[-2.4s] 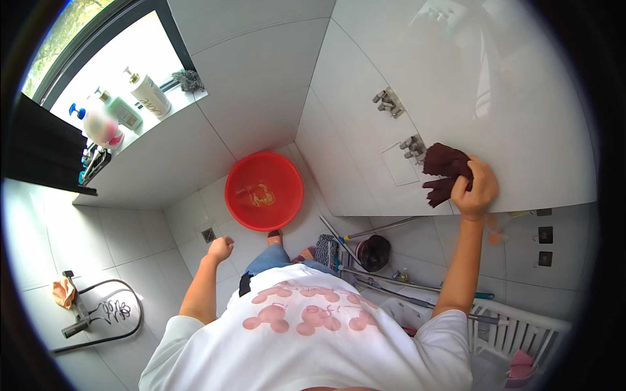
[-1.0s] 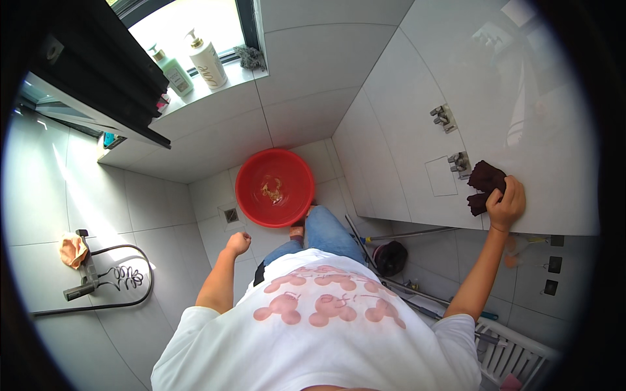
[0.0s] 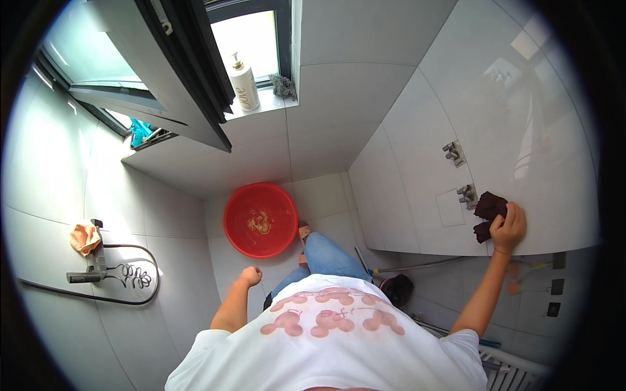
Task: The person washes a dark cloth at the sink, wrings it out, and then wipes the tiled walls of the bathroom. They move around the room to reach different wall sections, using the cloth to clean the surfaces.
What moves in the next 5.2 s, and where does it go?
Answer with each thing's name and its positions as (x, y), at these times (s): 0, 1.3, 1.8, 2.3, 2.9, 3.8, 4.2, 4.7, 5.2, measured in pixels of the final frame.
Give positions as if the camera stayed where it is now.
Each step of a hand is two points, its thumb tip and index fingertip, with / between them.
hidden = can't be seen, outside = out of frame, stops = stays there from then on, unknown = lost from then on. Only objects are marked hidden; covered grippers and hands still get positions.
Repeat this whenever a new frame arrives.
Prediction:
dark brown cloth: (489, 211) (491, 156) (517, 125) (518, 90) hidden hidden hidden hidden hidden
left hand: (260, 273)/(260, 273) (485, 131)/(489, 142) (504, 58)/(511, 70) (503, 40)/(507, 37) unknown
right hand: (507, 214)/(510, 202) (487, 186)/(489, 172) (519, 148)/(530, 149) (532, 128)/(550, 125) (554, 228)/(563, 223) (535, 225)/(543, 221) (531, 223)/(535, 219) (532, 230)/(532, 228) (530, 229)/(534, 229)

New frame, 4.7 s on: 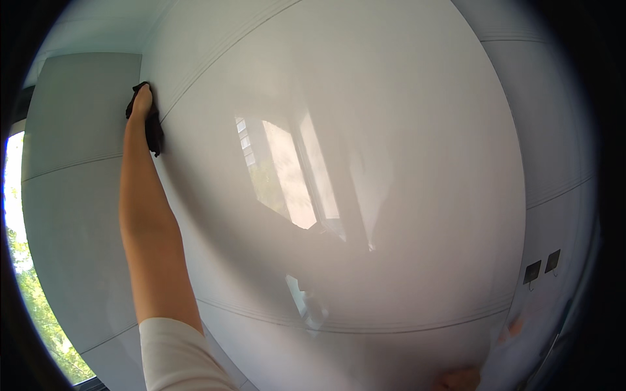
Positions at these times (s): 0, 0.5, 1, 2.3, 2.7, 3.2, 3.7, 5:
dark brown cloth: (150, 117) outside (144, 126) (224, 62) (159, 203) (205, 100) (259, 98) (344, 222)
left hand: (147, 72)/(147, 77) outside (145, 82)/(147, 87) (239, 11)/(230, 21) (145, 168)/(148, 175) (219, 75)/(219, 76) (268, 110)/(257, 122) (352, 270)/(329, 275)
right hand: outside/(436, 388) outside/(436, 389) outside outside outside outside outside (508, 369)/(520, 346)

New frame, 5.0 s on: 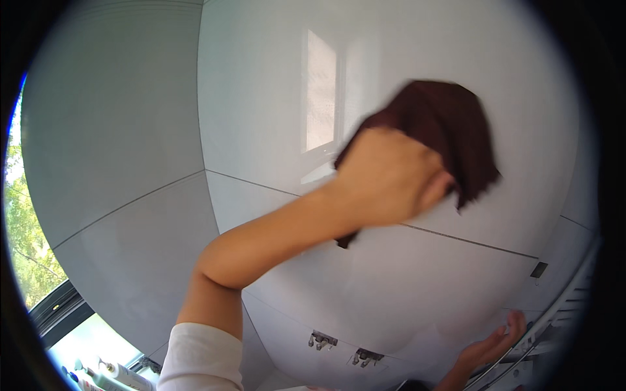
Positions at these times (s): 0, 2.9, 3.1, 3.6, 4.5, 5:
dark brown cloth: (435, 135) (248, 218) (222, 223) (447, 286) (233, 264) (391, 318)
left hand: (429, 180)/(402, 180) (280, 231)/(276, 222) (235, 222)/(238, 235) (442, 320)/(445, 310) (242, 265)/(245, 270) (406, 334)/(406, 322)
right hand: (502, 329)/(511, 314) (504, 303)/(507, 286) (505, 315)/(505, 304) (512, 315)/(517, 290) (517, 304)/(509, 290) (515, 302)/(510, 289)

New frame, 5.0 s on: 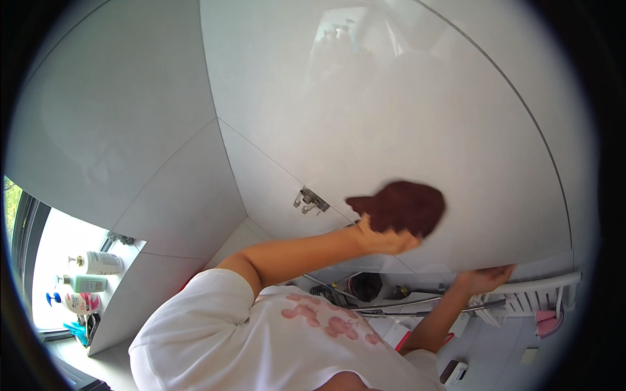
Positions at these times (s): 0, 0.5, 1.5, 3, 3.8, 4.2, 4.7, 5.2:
dark brown cloth: (403, 207) (400, 221) (249, 135) (531, 215) hidden hidden hidden hidden
left hand: (412, 234)/(418, 220) (401, 234)/(411, 224) (277, 143)/(277, 141) (548, 205)/(550, 186) unknown
right hand: (512, 267)/(513, 249) (513, 271)/(517, 251) (509, 271)/(509, 257) (498, 268)/(504, 242) (497, 268)/(502, 242) (498, 267)/(501, 243) (495, 268)/(494, 247) (492, 264)/(498, 244)

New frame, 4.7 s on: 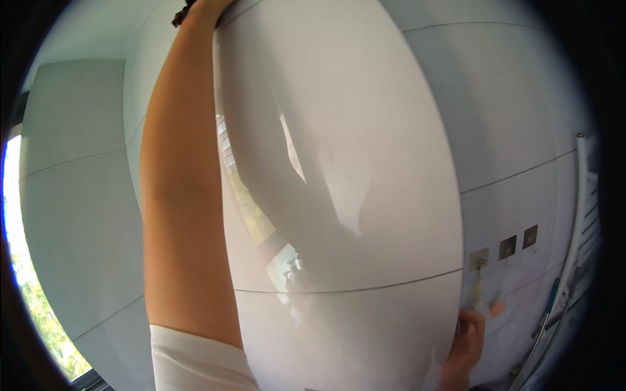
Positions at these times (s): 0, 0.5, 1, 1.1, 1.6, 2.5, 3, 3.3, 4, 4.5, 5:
dark brown cloth: (183, 13) (126, 104) (125, 86) (145, 33) outside (127, 144) (162, 252) (232, 356) (321, 377) (211, 326) (385, 380)
left hand: outside (135, 83)/(137, 84) (139, 54)/(142, 54) (159, 27)/(162, 26) outside (131, 126)/(131, 123) (169, 255)/(176, 266) (238, 353)/(240, 351) outside (223, 328)/(227, 324) (397, 388)/(404, 374)
right hand: (476, 327)/(464, 316) (481, 322)/(474, 305) (485, 320)/(473, 305) (483, 321)/(471, 307) (470, 328)/(469, 313) (489, 318)/(480, 301) (498, 318)/(495, 309) (497, 312)/(498, 303) (494, 310)/(501, 301) (503, 312)/(495, 305) (500, 312)/(494, 304)

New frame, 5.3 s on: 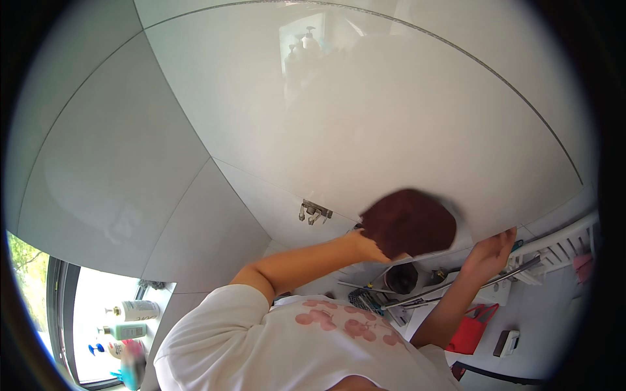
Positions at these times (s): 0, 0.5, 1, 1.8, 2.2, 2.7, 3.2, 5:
dark brown cloth: (408, 223) (294, 171) (378, 272) (382, 282) (430, 191) (416, 245) (456, 227) (410, 261)
left hand: (413, 240)/(424, 221) (264, 151)/(286, 143) (378, 256)/(394, 258) (378, 288)/(381, 253) (417, 189)/(424, 174) (418, 258)/(432, 256) (438, 239)/(450, 233) (402, 270)/(417, 262)
right hand: (506, 238)/(510, 224) (455, 263)/(459, 247) (385, 280)/(377, 246) (401, 296)/(404, 276) (414, 288)/(413, 279) (438, 300)/(438, 291) (431, 291)/(432, 282) (402, 278)/(401, 259)

